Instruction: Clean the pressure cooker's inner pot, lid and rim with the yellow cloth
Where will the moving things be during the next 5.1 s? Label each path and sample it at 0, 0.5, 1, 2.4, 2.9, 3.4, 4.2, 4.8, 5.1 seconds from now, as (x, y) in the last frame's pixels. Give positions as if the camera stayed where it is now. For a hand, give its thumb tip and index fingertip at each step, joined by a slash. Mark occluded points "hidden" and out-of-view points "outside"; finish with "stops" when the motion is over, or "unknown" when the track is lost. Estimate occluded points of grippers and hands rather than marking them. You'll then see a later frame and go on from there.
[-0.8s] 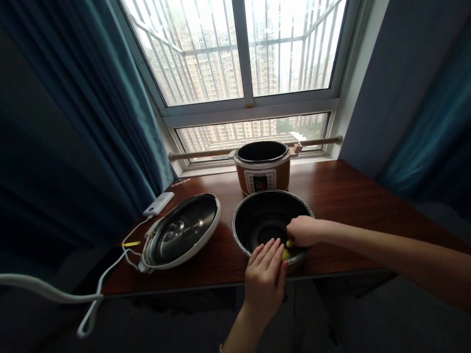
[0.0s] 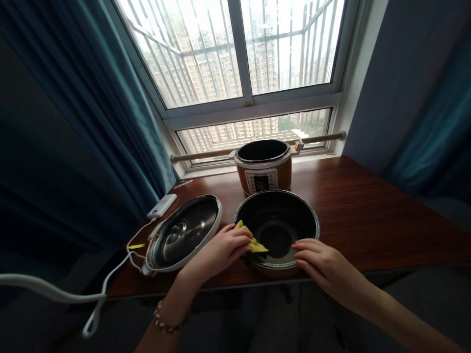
yellow cloth with black trim: (250, 240) (265, 212) (248, 215) (389, 259) (317, 245) (318, 238) (319, 225) (292, 229) (306, 217)
golden inner pot with black interior: (277, 230) (277, 230) (277, 230) (274, 229) (267, 227) (284, 222) (283, 222) (281, 221) (280, 224)
left hand: (253, 247)/(258, 247) (265, 204)/(265, 207) (235, 215)/(234, 221) (324, 246)/(313, 250) (294, 220)/(286, 237) (267, 222)/(268, 235) (263, 228)/(263, 245) (263, 236)/(270, 244) (270, 251)/(277, 261)
right hand: (298, 263)/(290, 262) (303, 262)/(293, 262) (304, 263)/(294, 262) (387, 251)/(407, 249) (322, 244)/(310, 230) unknown

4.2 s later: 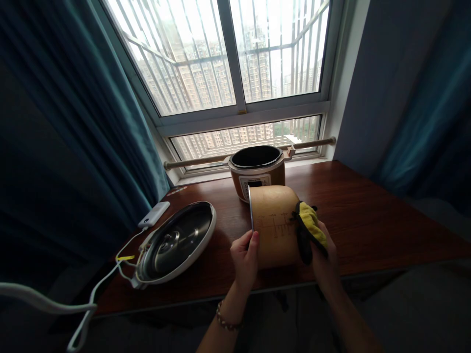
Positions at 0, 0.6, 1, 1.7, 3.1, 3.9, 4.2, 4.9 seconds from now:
yellow cloth with black trim: (309, 228) (283, 234) (296, 221) (291, 239) (299, 229) (308, 234) (301, 234) (317, 232)
golden inner pot with black interior: (276, 227) (274, 226) (273, 229) (273, 233) (277, 237) (279, 237) (279, 238) (283, 239)
left hand: (255, 234)/(256, 250) (256, 241)/(262, 249) (263, 256)/(270, 266) (265, 288)/(271, 273) (270, 289)/(277, 279) (275, 294)/(278, 274) (271, 294)/(277, 280) (273, 293)/(276, 273)
right hand: (309, 233)/(308, 218) (270, 259)/(269, 227) (295, 233)/(295, 213) (286, 254)/(282, 234) (297, 242)/(296, 218) (307, 246)/(306, 224) (299, 250)/(293, 228) (320, 239)/(319, 219)

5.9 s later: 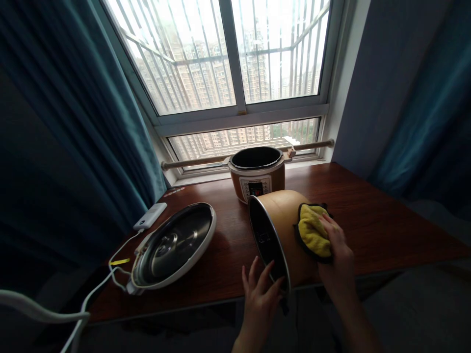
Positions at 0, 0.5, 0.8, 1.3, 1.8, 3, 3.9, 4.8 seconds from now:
yellow cloth with black trim: (314, 230) (316, 221) (303, 227) (301, 212) (274, 208) (277, 216) (278, 242) (281, 243)
golden inner pot with black interior: (286, 240) (289, 242) (289, 250) (284, 251) (282, 250) (291, 228) (285, 221) (281, 218)
left hand: (276, 292)/(284, 278) (286, 302)/(292, 291) (293, 312)/(298, 297) (307, 313)/(309, 297) (254, 300)/(263, 284) (306, 217)/(306, 200) (297, 257)/(305, 239) (289, 262)/(296, 243)
right hand: (318, 239)/(316, 218) (314, 235)/(308, 214) (303, 236)/(290, 216) (276, 249)/(281, 204) (297, 215)/(280, 221) (325, 236)/(311, 232) (321, 236)/(307, 227) (303, 258)/(296, 251)

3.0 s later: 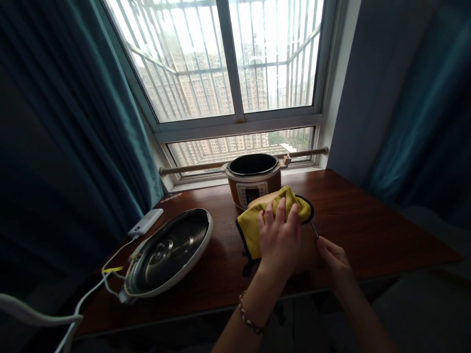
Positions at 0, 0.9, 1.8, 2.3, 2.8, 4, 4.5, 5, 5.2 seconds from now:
yellow cloth with black trim: (271, 222) (272, 247) (276, 249) (277, 253) (273, 261) (247, 260) (249, 256) (281, 260) (255, 254)
golden inner pot with black interior: (285, 233) (280, 227) (276, 223) (276, 228) (276, 227) (278, 224) (279, 221) (282, 222) (284, 221)
left hand: (298, 222)/(298, 206) (290, 262)/(298, 243) (283, 267)/(289, 248) (286, 268)/(294, 248) (286, 281)/(292, 260) (263, 264)/(258, 246) (265, 260)/(258, 242) (295, 270)/(301, 253) (272, 261)/(267, 243)
right hand: (316, 241)/(304, 237) (313, 241)/(300, 233) (297, 263)/(291, 257) (302, 261)/(295, 254) (303, 263)/(298, 249) (300, 255)/(294, 247) (302, 245)/(296, 242) (306, 259)/(299, 251) (310, 248)/(303, 244)

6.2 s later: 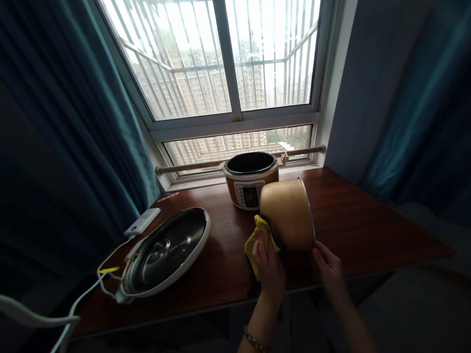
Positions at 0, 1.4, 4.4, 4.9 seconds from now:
yellow cloth with black trim: (259, 245) (264, 238) (247, 223) (290, 262)
golden inner pot with black interior: (287, 216) (294, 213) (279, 259) (278, 255)
left hand: (272, 253)/(271, 235) (272, 250)/(267, 232) (247, 225)/(249, 216) (316, 281)/(335, 262)
right hand: (313, 247)/(308, 241) (320, 241)/(316, 238) (310, 305)/(305, 301) (303, 306)/(288, 300)

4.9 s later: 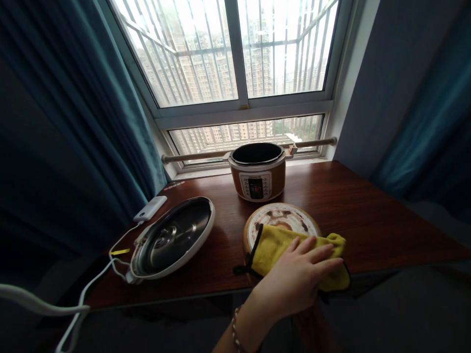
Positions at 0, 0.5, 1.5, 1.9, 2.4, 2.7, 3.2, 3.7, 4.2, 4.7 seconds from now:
yellow cloth with black trim: (296, 256) (297, 258) (329, 253) (314, 228) (277, 254) (273, 233) (305, 213) (304, 222) (303, 233) (270, 244)
left hand: (325, 279)/(347, 261) (233, 256)/(226, 242) (268, 288)/(278, 269) (275, 288)/(277, 270) (274, 294)/(261, 271) (278, 292)/(271, 266) (280, 295)/(271, 275) (273, 290)/(271, 275) (266, 290)/(271, 274) (261, 291)/(245, 269)

